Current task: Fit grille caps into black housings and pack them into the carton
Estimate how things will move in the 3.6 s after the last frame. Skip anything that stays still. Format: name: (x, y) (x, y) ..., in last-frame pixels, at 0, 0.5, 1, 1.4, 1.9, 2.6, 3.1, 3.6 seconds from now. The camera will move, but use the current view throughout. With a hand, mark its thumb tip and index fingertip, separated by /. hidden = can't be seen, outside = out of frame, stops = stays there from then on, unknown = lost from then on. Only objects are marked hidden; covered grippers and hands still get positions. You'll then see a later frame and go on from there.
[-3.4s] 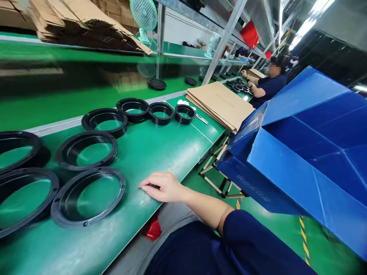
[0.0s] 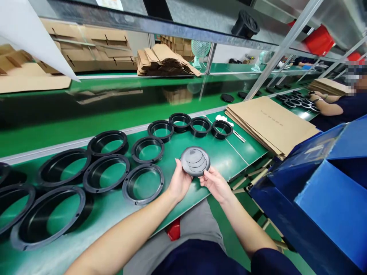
round black grille cap: (196, 160) (198, 170) (196, 172) (198, 173) (197, 172) (194, 170) (219, 124) (209, 146)
black ring housing: (222, 129) (222, 129) (222, 129) (222, 129) (222, 129) (222, 129) (219, 130) (208, 151)
left hand: (178, 157)/(194, 155) (183, 160)/(198, 162) (181, 159)/(201, 162) (181, 158)/(200, 162) (180, 157)/(199, 160) (184, 158)/(197, 156) (189, 158)/(200, 161) (201, 167)/(205, 177)
right hand: (203, 170)/(203, 171) (206, 169)/(207, 167) (207, 171)/(201, 166) (208, 168)/(200, 168) (212, 172)/(202, 163) (190, 195)/(185, 157) (210, 127)/(223, 112) (202, 153)/(208, 135)

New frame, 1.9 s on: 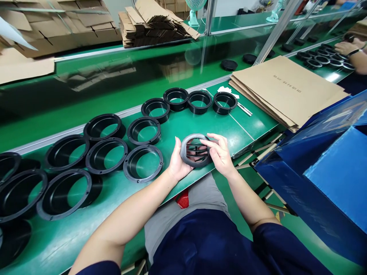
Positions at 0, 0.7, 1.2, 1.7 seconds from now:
round black grille cap: (196, 150) (192, 148) (220, 96) (208, 123)
black ring housing: (225, 102) (225, 102) (222, 104) (209, 128)
left hand: (178, 137)/(198, 139) (180, 137)/(196, 134) (186, 137)/(200, 139) (199, 145)/(205, 155)
right hand: (211, 150)/(200, 141) (190, 172)/(182, 137) (210, 101)/(225, 81) (201, 131)/(208, 111)

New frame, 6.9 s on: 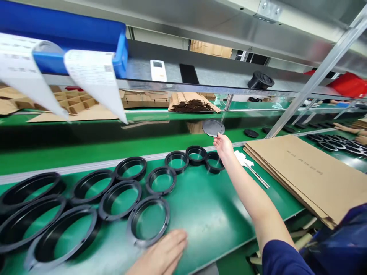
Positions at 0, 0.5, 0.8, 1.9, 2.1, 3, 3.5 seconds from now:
round black grille cap: (213, 128) (177, 222) (185, 250) (191, 250) (189, 250) (136, 225) (157, 236)
black ring housing: (149, 221) (149, 221) (149, 221) (149, 221) (149, 221) (146, 226) (167, 234)
left hand: (177, 262)/(190, 250) outside/(172, 204) (162, 239)/(186, 210) (170, 219)/(197, 217) (169, 220)/(196, 220) outside outside
right hand: (216, 133)/(220, 138) (184, 251)/(185, 241) outside (215, 259)/(200, 234) outside/(195, 243) (131, 252)/(140, 199) (155, 254)/(161, 205)

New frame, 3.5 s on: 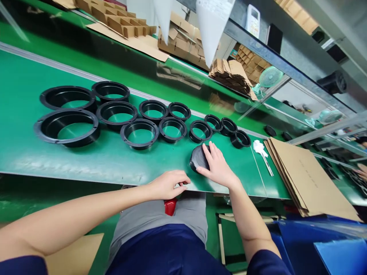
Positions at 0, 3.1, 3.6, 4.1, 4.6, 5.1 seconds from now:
round black grille cap: (270, 131) (270, 131) (264, 126) (256, 103) (217, 155) (215, 169)
right hand: (199, 165)/(207, 141) (264, 122)/(263, 123) (264, 127)/(261, 125) (251, 110)/(251, 111) (221, 182)/(208, 191) (229, 168)/(213, 162)

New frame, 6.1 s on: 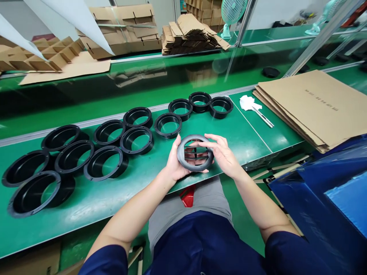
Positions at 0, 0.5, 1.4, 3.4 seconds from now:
round black grille cap: (195, 153) (191, 151) (213, 98) outside
black ring housing: (221, 107) (221, 107) (215, 106) outside
left hand: (180, 136)/(203, 142) (178, 135)/(201, 141) (184, 136)/(200, 138) outside
right hand: (214, 149)/(198, 145) (210, 146)/(196, 141) (204, 113)/(218, 88) outside/(99, 271)

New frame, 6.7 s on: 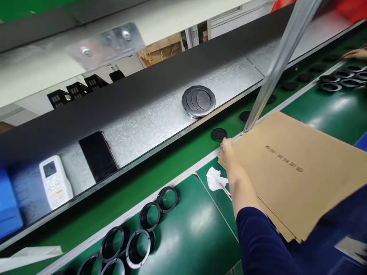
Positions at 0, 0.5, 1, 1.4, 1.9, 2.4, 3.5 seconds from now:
round black grille cap: (218, 134) (187, 155) outside hidden outside outside (171, 222)
black ring housing: (167, 199) (167, 199) (167, 199) (167, 199) (167, 199) (167, 199) (170, 228)
right hand: (221, 132)/(221, 134) (189, 162)/(190, 161) unknown

